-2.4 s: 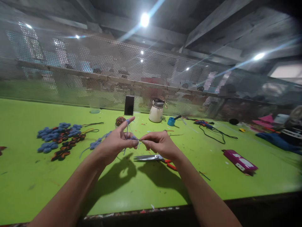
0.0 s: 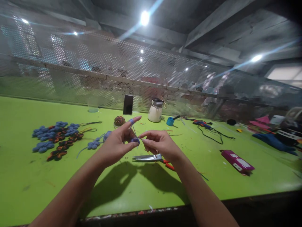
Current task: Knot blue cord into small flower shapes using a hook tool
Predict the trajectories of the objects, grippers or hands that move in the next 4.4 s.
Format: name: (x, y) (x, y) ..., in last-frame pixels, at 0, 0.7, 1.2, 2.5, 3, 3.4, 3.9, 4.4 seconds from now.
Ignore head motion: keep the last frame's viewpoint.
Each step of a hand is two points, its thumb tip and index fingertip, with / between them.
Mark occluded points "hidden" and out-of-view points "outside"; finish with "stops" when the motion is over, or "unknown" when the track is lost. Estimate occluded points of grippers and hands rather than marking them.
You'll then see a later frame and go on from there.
unfinished blue cord flower: (135, 141) (133, 134) (132, 134) (135, 137) (129, 134) (133, 140) (134, 142) (133, 137)
left hand: (140, 142)/(140, 117) (136, 134)/(133, 114) (135, 133)/(131, 113) (138, 135)/(138, 118) (131, 135)/(126, 134) (139, 142)/(134, 115) (138, 143)/(131, 114) (136, 136)/(125, 112)
right hand: (143, 142)/(139, 139) (143, 138)/(141, 135) (145, 139)/(142, 136) (141, 135)/(140, 136) (144, 139)/(143, 139) (141, 138)/(142, 140) (138, 140)/(140, 142) (141, 137)/(141, 138)

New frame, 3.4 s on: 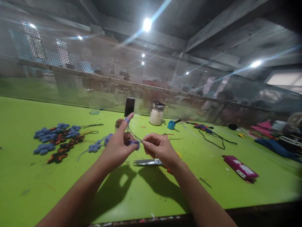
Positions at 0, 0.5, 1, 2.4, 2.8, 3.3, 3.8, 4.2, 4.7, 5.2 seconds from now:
unfinished blue cord flower: (135, 144) (136, 146) (136, 141) (137, 139) (133, 141) (137, 144) (126, 135) (134, 147) (137, 143) (139, 147)
left hand: (141, 146)/(136, 118) (140, 147)/(134, 118) (139, 140)/(128, 115) (140, 139)/(134, 117) (135, 141)/(138, 124) (142, 144)/(142, 120) (127, 136)/(134, 122) (137, 149)/(145, 127) (140, 142)/(142, 120) (141, 147)/(142, 121)

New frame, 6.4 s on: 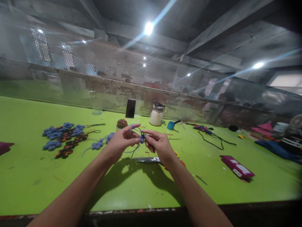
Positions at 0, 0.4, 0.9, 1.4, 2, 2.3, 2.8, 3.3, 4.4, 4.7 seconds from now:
unfinished blue cord flower: (142, 139) (140, 141) (138, 145) stops
left hand: (142, 139)/(141, 125) (140, 140)/(141, 125) (145, 139)/(139, 144) unknown
right hand: (145, 137)/(141, 131) (145, 138)/(140, 133) (141, 140)/(139, 138) (140, 144)/(141, 136) (142, 144)/(141, 133) (142, 142)/(140, 134) (141, 145)/(139, 135) stops

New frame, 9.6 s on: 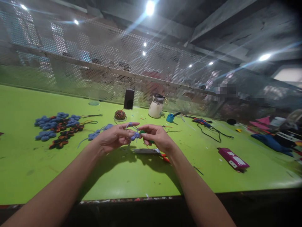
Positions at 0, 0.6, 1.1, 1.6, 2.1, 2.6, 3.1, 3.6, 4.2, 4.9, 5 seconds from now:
unfinished blue cord flower: (135, 136) (136, 134) (135, 135) (135, 135) (135, 129) (130, 137) (128, 139) (129, 140) (129, 141) stops
green-handled crochet hook: (143, 132) (142, 132) (141, 131) (140, 131) (143, 126) (141, 135) (140, 137) (140, 138) (140, 139) (142, 139) (142, 139)
left hand: (134, 136)/(138, 124) (135, 134)/(137, 124) (136, 134)/(138, 122) (137, 132)/(138, 121) (135, 128)/(137, 118) (132, 133)/(135, 124) (131, 135)/(134, 126) (132, 135)/(134, 124) (132, 137)/(135, 126) (133, 140)/(137, 132) (133, 140)/(137, 132)
right hand: (142, 136)/(138, 130) (142, 134)/(137, 126) (142, 135)/(138, 128) (140, 134)/(136, 127) (142, 130)/(138, 123) (140, 136)/(135, 132) (138, 139)/(134, 134) (138, 139)/(134, 134) (138, 140)/(133, 134) (144, 143)/(138, 139) (144, 144)/(138, 139)

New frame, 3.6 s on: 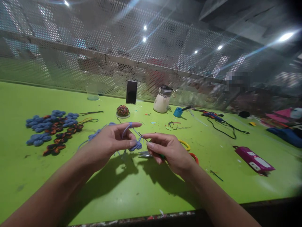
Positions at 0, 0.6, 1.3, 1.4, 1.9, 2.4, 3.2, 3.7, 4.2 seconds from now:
unfinished blue cord flower: (136, 146) (137, 147) (138, 149) (138, 149) (138, 151) (137, 152) (143, 149) (146, 152) (146, 150)
green-handled crochet hook: (150, 144) (150, 145) (153, 145) (153, 145) (153, 148) (153, 150) (152, 142) stops
left hand: (140, 141)/(141, 125) (141, 143)/(143, 127) (141, 147)/(146, 134) (142, 147)/(146, 135) (142, 147)/(146, 136) (143, 147)/(145, 138) (145, 148)/(146, 135) (146, 149)/(148, 137) (146, 146)/(145, 132)
right hand: (148, 146)/(142, 137) (148, 147)/(140, 138) (156, 150)/(147, 144) (156, 150)/(147, 144) (155, 152)/(146, 149) (155, 152)/(145, 151) (152, 148)/(146, 141) (147, 153)/(148, 150) (149, 152)/(149, 147)

